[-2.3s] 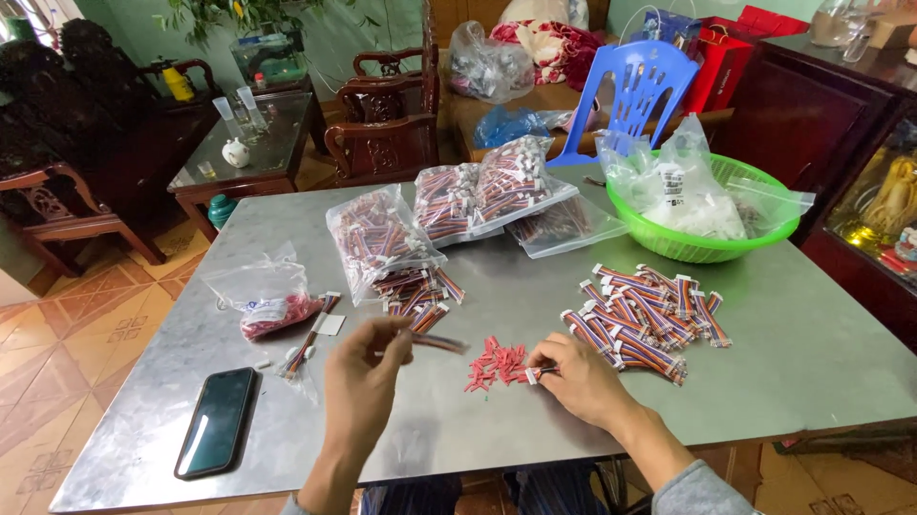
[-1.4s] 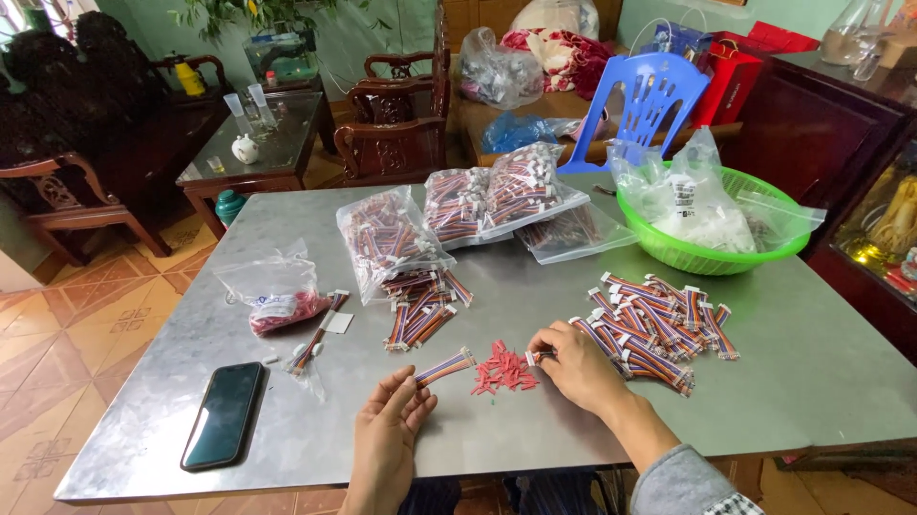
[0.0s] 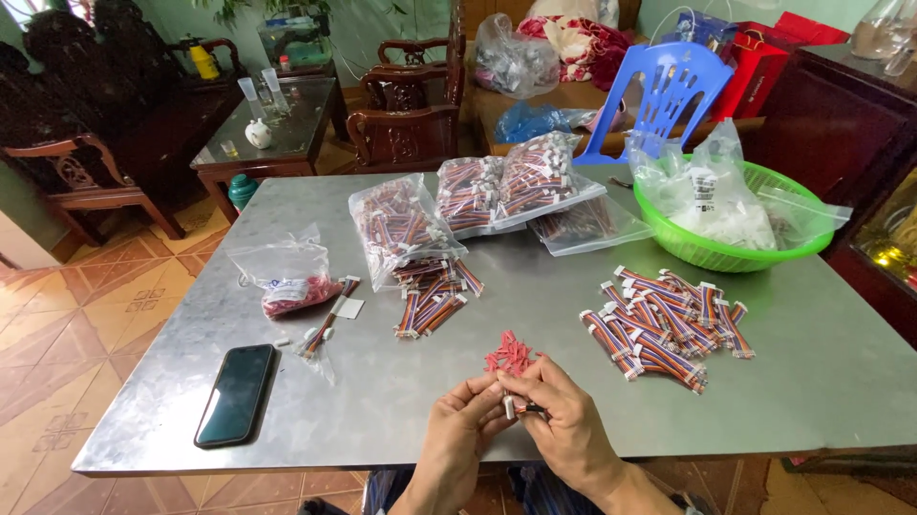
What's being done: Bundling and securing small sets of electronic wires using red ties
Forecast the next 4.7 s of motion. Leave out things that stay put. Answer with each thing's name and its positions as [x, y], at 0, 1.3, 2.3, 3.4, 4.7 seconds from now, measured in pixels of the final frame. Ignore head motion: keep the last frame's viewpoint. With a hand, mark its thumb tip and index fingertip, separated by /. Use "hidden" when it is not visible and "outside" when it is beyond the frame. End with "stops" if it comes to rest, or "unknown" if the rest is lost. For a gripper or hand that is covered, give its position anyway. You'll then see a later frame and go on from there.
short black and red lead with white connector: [521, 408] [582, 349] [560, 348] [534, 397] [534, 379]
multicolored ribbon cable with white ends: [504, 386] [570, 335] [578, 314] stops
left hand: [500, 385]/[506, 375] [468, 340]/[445, 294] [422, 332]/[423, 322] [505, 378]/[508, 366] [502, 375]/[506, 367]
right hand: [515, 401]/[495, 373] [587, 352]/[589, 359] [580, 351]/[562, 343] [543, 395]/[518, 363] [517, 398]/[524, 371]

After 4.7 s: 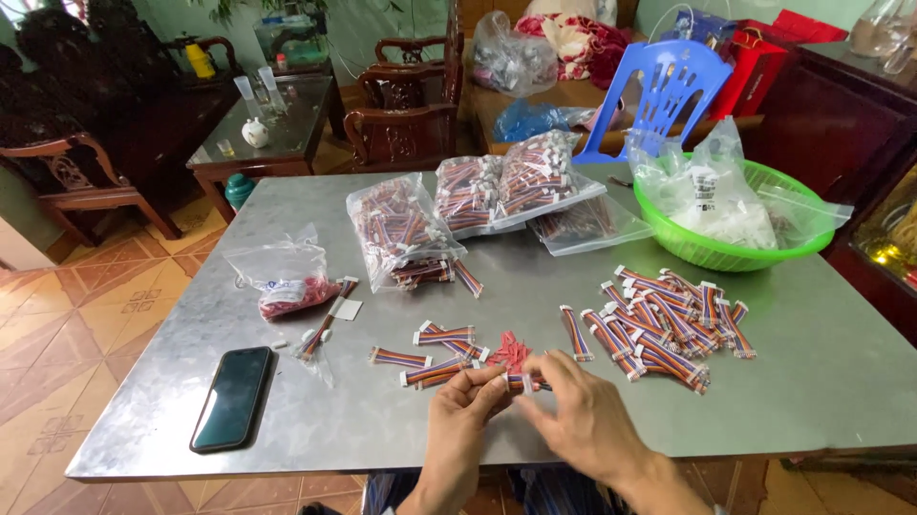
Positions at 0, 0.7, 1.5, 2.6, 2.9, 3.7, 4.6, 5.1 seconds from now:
short black and red lead with white connector: [534, 383] [556, 351] [533, 396] [533, 385] [533, 382] [536, 349] [533, 398] [510, 388]
multicolored ribbon cable with white ends: [517, 383] [552, 367] [591, 349] stops
multicolored ribbon cable with white ends: [443, 336] [446, 332] [510, 377] [513, 387] [515, 381] [586, 316] stops
multicolored ribbon cable with white ends: [401, 358] [401, 358] [401, 358] [401, 358] [401, 358] [418, 351] [504, 377] [504, 385]
left hand: [502, 380]/[506, 371] [414, 344]/[417, 345] [490, 381]/[492, 367] [511, 392]/[513, 380] [502, 380]/[504, 371] [421, 353]/[429, 339] [486, 380]/[488, 366] [497, 385]/[502, 375]
right hand: [517, 403]/[524, 376] [547, 355]/[565, 365] [531, 390]/[518, 359] [522, 396]/[534, 412] [533, 393]/[532, 383] [543, 351]/[536, 350] [538, 388]/[516, 363] [508, 408]/[499, 377]

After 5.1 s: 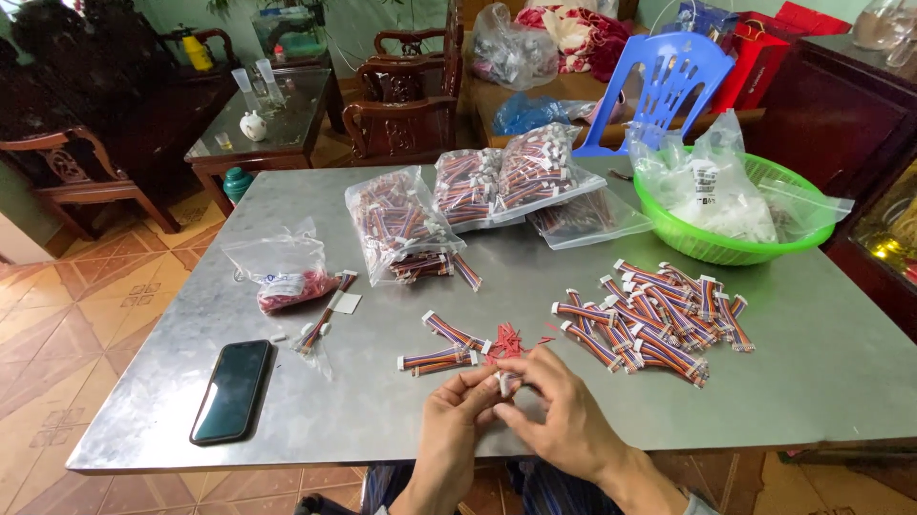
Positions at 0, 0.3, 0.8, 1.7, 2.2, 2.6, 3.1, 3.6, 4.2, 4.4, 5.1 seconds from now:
short black and red lead with white connector: [510, 383] hidden hidden [548, 353] [560, 324] [559, 343] [555, 368] [522, 407] [560, 373] [571, 363] [606, 332]
multicolored ribbon cable with white ends: [504, 381] [514, 384] [510, 382] [576, 335] [588, 334] [597, 334] [608, 333] stops
multicolored ribbon cable with white ends: [431, 358] [431, 358] [431, 358] [431, 358] [422, 356] [406, 345] [477, 362] [503, 389] [510, 393] [512, 384] hidden
left hand: [498, 380]/[502, 371] [506, 384]/[510, 375] [508, 385]/[509, 378] [471, 383]/[476, 367] [405, 369]/[400, 363] [379, 353]/[378, 341] [443, 372]/[446, 363] [497, 387]/[503, 375] [504, 390]/[506, 383] [508, 393]/[509, 385] [426, 333]/[440, 313]
right hand: [508, 403]/[500, 373] [524, 383]/[540, 401] [516, 393]/[523, 403] [567, 369]/[565, 372] [559, 327]/[558, 327] [584, 346]/[562, 334] [543, 363]/[527, 351] [525, 405]/[501, 382] [521, 394]/[538, 413] [519, 395]/[537, 413] [604, 343]/[600, 335]

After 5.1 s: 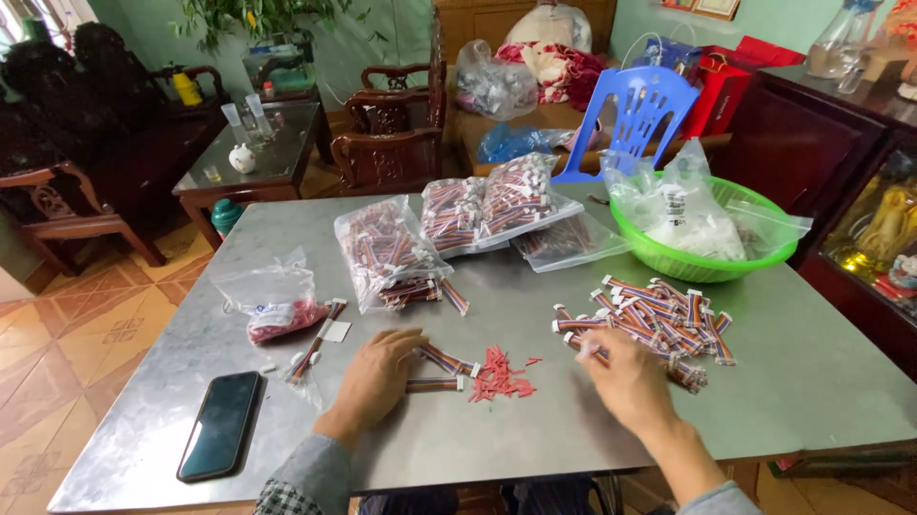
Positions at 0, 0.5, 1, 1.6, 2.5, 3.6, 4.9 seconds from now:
short black and red lead with white connector: [589, 349] [547, 359] [513, 410] [497, 419] [512, 403] [548, 353] [511, 403]
multicolored ribbon cable with white ends: [441, 358] [413, 344] [475, 382] [484, 408] [505, 389] hidden hidden
multicolored ribbon cable with white ends: [450, 362] [450, 362] [450, 362] [450, 362] [450, 362] [432, 334] [494, 402]
left hand: [415, 356]/[428, 336] [392, 351]/[404, 346] [448, 393]/[452, 378] [481, 405]/[487, 395] [488, 393]/[489, 384] [438, 339]/[449, 331] [483, 400]/[486, 392]
right hand: [588, 360]/[583, 352] [559, 363]/[554, 358] [504, 401]/[484, 379] [485, 425]/[468, 392] [502, 422]/[504, 381] [557, 360]/[538, 354] [502, 413]/[500, 408]

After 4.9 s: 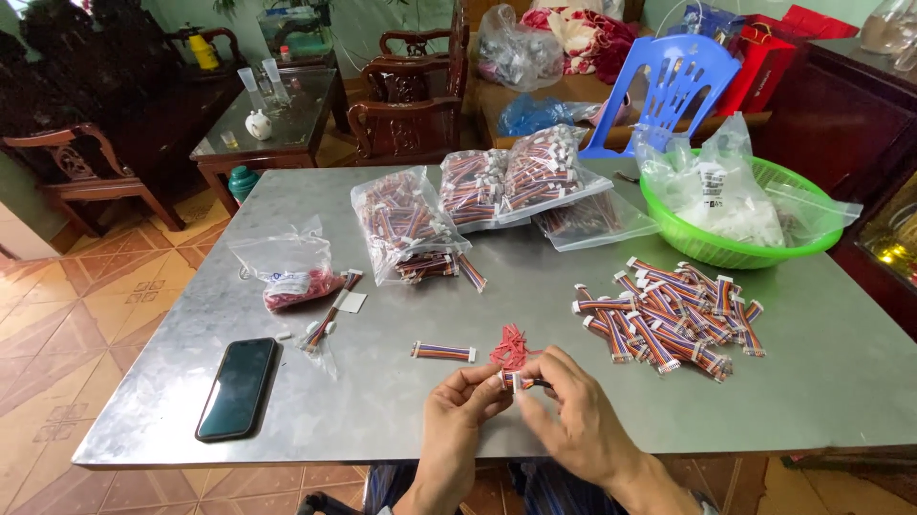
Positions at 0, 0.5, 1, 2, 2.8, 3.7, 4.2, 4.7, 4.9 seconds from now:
short black and red lead with white connector: [527, 382] [539, 366] [550, 353] [572, 341] [552, 397] [550, 399] [539, 405] [528, 415] [524, 429]
multicolored ribbon cable with white ends: [443, 352] [443, 352] [443, 352] [456, 329] [521, 394] [533, 376] [537, 375] [558, 381] [549, 375]
left hand: [499, 378]/[502, 370] [504, 383]/[505, 376] [503, 376]/[509, 357] [460, 333]/[466, 326] [500, 372]/[506, 373] [512, 385]/[504, 373] [504, 380]/[508, 368] [508, 383]/[521, 373] [503, 384]/[506, 375]
right hand: [519, 392]/[516, 387] [515, 387]/[528, 404] [548, 362]/[556, 367] [578, 346]/[556, 335] [547, 387]/[532, 366] [553, 389]/[536, 368] [547, 398]/[523, 362] [523, 401]/[504, 374] [515, 418]/[501, 365]

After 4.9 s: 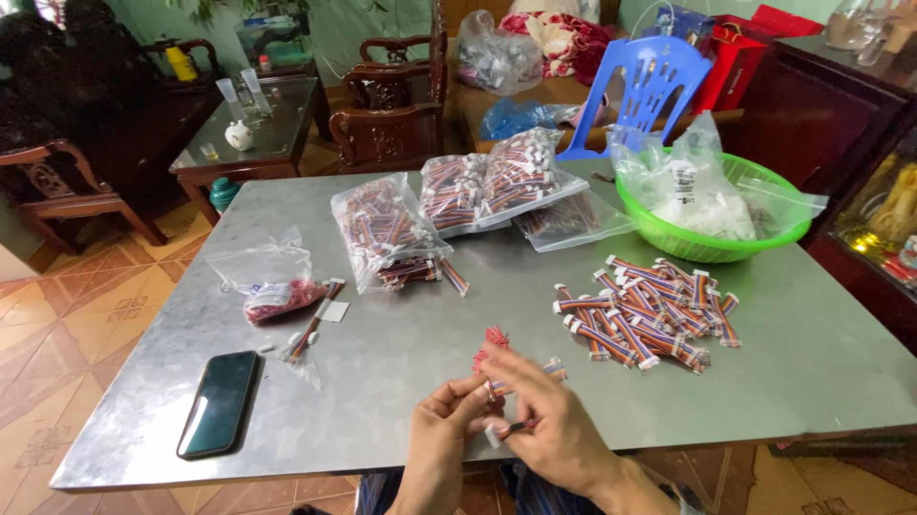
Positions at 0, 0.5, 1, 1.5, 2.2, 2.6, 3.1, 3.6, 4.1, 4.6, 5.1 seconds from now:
short black and red lead with white connector: [506, 432] [510, 418] [514, 406] [517, 395] [598, 370] [590, 371] [583, 375] [574, 378] stops
multicolored ribbon cable with white ends: [527, 378] [513, 386] [513, 389] [506, 385] hidden hidden hidden hidden hidden hidden hidden
open clear bag of ribbon cables: [384, 230] [384, 230] [384, 230] [384, 230] [384, 230] [387, 224] [397, 252] [401, 262] [406, 271] [401, 258] [411, 260]
left hand: [486, 388]/[489, 379] [488, 391]/[491, 378] [490, 396]/[494, 388] [483, 389]/[486, 383] [429, 371]/[418, 335] [361, 269]/[367, 276] [372, 277]/[374, 257] [381, 224]/[382, 215] [387, 228]/[365, 218] [374, 176]/[382, 194] [397, 224]/[390, 201]
right hand: [498, 421]/[482, 369] [507, 397]/[525, 413] [505, 401]/[516, 418] [495, 410]/[509, 367] [579, 385]/[585, 371] [571, 380]/[579, 375] [568, 381]/[582, 373] [561, 383]/[579, 378] stops

